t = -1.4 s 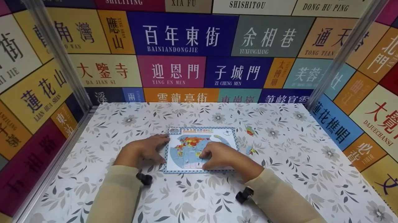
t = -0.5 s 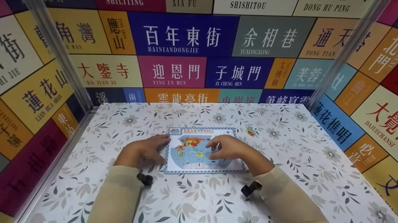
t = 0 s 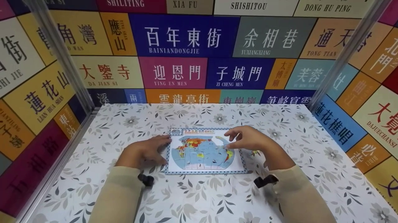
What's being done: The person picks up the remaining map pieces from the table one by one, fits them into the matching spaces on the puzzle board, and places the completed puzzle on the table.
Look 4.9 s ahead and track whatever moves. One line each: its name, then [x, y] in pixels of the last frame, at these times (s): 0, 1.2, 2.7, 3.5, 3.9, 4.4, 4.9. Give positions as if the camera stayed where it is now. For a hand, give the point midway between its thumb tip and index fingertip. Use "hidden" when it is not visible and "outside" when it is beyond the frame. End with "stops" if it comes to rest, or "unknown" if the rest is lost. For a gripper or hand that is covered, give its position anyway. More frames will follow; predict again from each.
light blue map puzzle piece: [253, 152] [253, 152] [250, 148] [224, 144] [205, 141] [185, 142] [177, 142]
right hand: [229, 139] [257, 141] [252, 147] [222, 141] [205, 140] [187, 141] [180, 141]

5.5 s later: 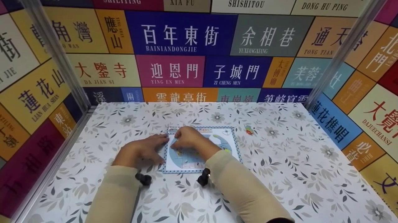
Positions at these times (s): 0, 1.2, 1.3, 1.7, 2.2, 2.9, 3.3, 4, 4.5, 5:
green and orange map puzzle piece: [249, 130] [249, 130] [249, 130] [249, 130] [249, 130] [249, 130] [249, 130] [249, 129] [246, 129] [237, 125]
right hand: [178, 141] [178, 140] [178, 138] [192, 127] [219, 120] [246, 118] [252, 122] [253, 129] [251, 128] [241, 124]

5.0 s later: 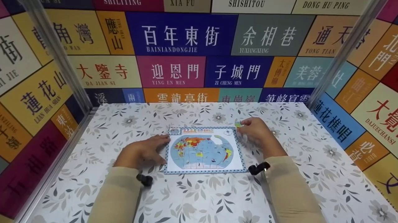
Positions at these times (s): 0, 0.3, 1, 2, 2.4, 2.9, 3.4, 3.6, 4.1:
green and orange map puzzle piece: [239, 125] [228, 127] [217, 132] [217, 140] stops
right hand: [243, 124] [232, 126] [221, 131] [220, 138] stops

